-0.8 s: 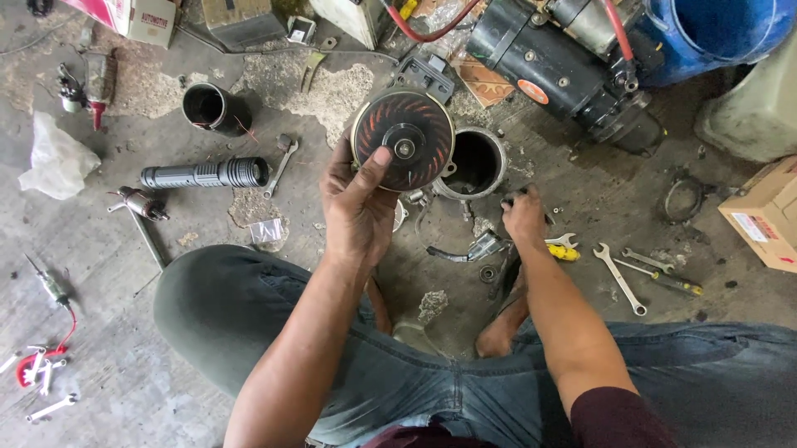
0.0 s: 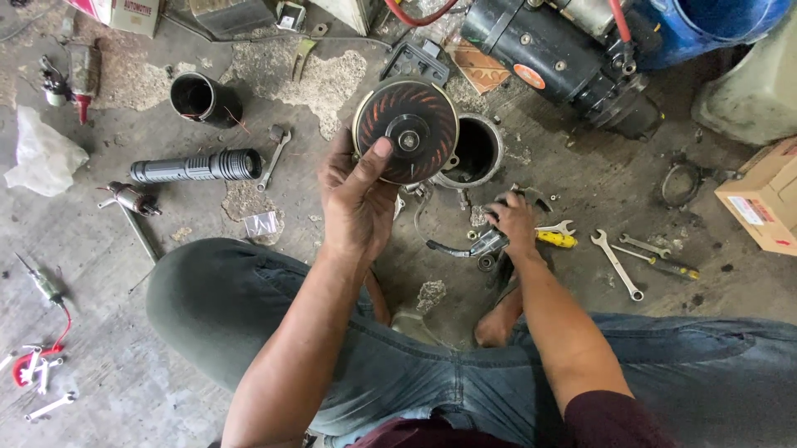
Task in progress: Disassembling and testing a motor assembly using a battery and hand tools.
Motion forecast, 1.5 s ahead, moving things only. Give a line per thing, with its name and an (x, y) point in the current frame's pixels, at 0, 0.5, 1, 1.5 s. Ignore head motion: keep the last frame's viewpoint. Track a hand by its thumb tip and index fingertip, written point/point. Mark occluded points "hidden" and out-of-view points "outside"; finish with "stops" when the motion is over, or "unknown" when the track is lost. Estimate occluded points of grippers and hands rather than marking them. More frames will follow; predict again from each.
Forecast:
right hand: (484, 215)/(490, 207) (480, 214)/(490, 205) (480, 212)/(489, 205) (423, 224)/(427, 221)

